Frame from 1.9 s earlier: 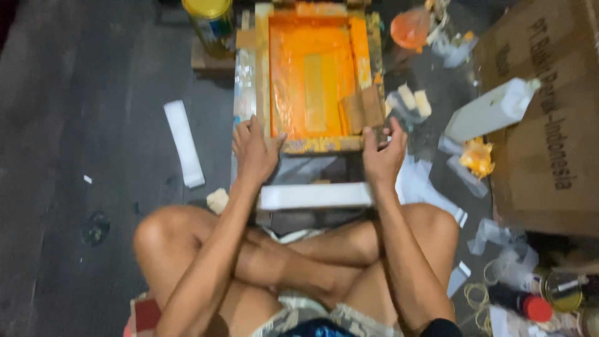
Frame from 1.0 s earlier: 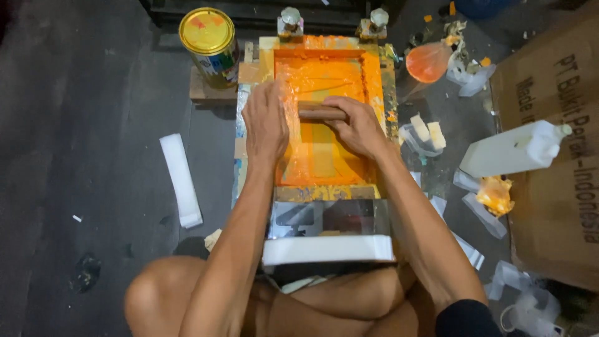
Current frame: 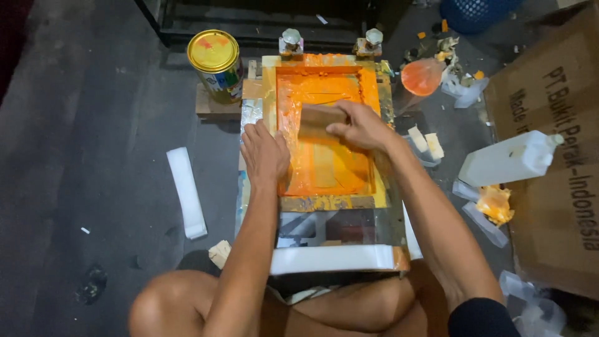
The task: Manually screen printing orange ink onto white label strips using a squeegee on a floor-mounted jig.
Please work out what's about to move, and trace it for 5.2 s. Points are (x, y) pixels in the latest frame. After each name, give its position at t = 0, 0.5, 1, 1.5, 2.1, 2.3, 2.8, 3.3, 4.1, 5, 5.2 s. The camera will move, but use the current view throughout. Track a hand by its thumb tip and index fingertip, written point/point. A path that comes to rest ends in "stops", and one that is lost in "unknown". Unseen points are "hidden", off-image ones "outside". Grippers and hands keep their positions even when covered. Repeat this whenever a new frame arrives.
wooden squeegee: (324, 121) (326, 153) (329, 184) (328, 105) (331, 193) (332, 163) (328, 108) (333, 194) (326, 109) (330, 126) (327, 107)
right hand: (330, 131)/(329, 119) (338, 157)/(321, 144) (345, 189)/(332, 184) (336, 112)/(327, 104) (344, 199)/(332, 192) (342, 174)/(333, 166) (336, 114)/(328, 104) (348, 197)/(333, 189) (335, 116)/(327, 105) (345, 133)/(329, 123) (337, 113)/(324, 103)

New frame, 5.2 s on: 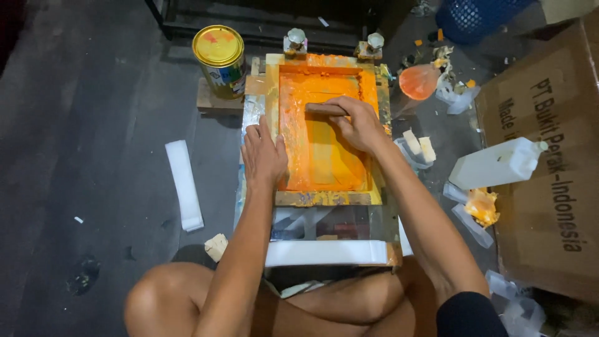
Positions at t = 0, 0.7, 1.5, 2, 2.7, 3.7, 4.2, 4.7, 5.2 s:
wooden squeegee: (328, 110) (327, 193) (323, 115) (329, 192) (321, 105) (324, 126) (326, 153) (334, 176) (336, 170)
left hand: (281, 138)/(263, 118) (278, 139)/(259, 118) (277, 139)/(260, 119) (277, 141)/(259, 121) (278, 141)/(259, 121) (280, 140)/(261, 119) (279, 138)/(261, 118) (278, 137)/(257, 115) (319, 178)/(310, 154)
right hand: (337, 117)/(325, 106) (340, 194)/(322, 186) (328, 122)/(322, 109) (340, 194)/(326, 185) (325, 111)/(321, 96) (329, 134)/(325, 115) (334, 159)/(327, 147) (338, 186)/(336, 164) (338, 174)/(340, 151)

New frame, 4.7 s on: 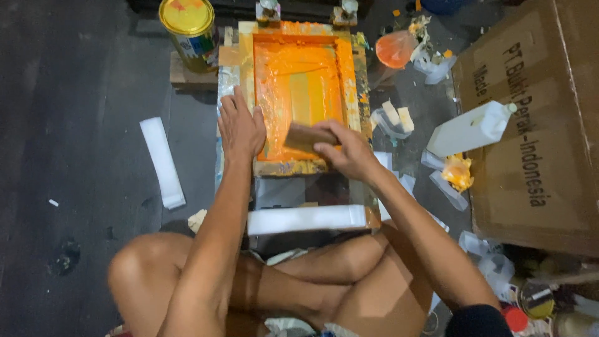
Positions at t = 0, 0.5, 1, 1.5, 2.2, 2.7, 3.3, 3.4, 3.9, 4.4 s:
wooden squeegee: (310, 138) (312, 133) (307, 147) (309, 120) (305, 86) (303, 122) (319, 145) (341, 126) (356, 125) (366, 138)
left hand: (258, 109)/(237, 89) (299, 145)/(290, 123) (292, 154)/(292, 138) (297, 123)/(291, 109) (296, 91)/(289, 81) (291, 127)/(288, 115) (295, 164)/(289, 135) (295, 168)/(280, 131) (293, 174)/(276, 135) (382, 218)/(395, 193)
right hand: (316, 150)/(313, 129) (316, 141)/(317, 118) (350, 130)/(355, 114) (355, 135)/(356, 119) (353, 138)/(355, 121) (352, 136)/(356, 120) (328, 154)/(325, 141) (339, 143)/(349, 136) (357, 139)/(367, 145) (415, 218)/(407, 208)

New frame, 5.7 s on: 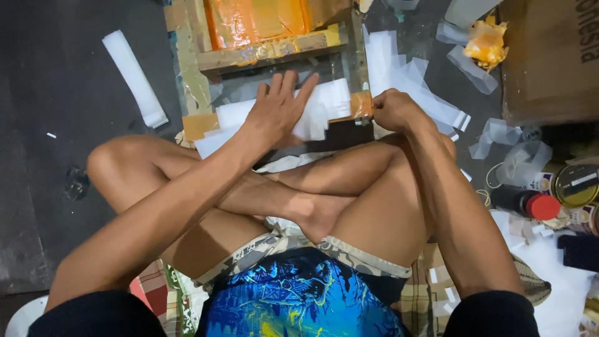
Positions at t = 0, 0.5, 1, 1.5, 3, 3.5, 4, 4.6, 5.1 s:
stack of white label strips: (284, 112) (279, 117) (276, 111) (271, 107) (258, 114) (260, 102) (256, 87) (282, 94) (265, 92)
left hand: (293, 143)/(313, 76) (288, 135)/(294, 104) (293, 130)/(295, 104) (275, 140)/(275, 89) (247, 145)/(251, 134) (251, 119)/(253, 91) (246, 90)/(253, 80) (269, 110)/(273, 76) (320, 160)/(319, 146)
right hand: (385, 113)/(373, 121) (377, 89)/(376, 74) (310, 120)/(309, 98) (313, 107)/(307, 84) (294, 145)/(277, 122) (291, 103)/(277, 84) (292, 98)/(274, 65) (335, 110)/(326, 74) (374, 123)/(371, 116)

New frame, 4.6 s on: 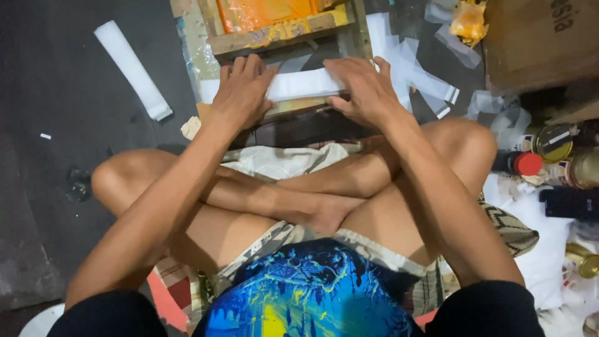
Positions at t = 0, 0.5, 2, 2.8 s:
stack of white label strips: (285, 86) (269, 84) stops
left hand: (270, 102)/(274, 67) (320, 152)/(318, 139) (335, 115)/(318, 113) (334, 121)/(324, 117)
right hand: (336, 102)/(328, 65) (370, 115)/(367, 108) (361, 123)/(354, 105) (366, 116)/(355, 96)

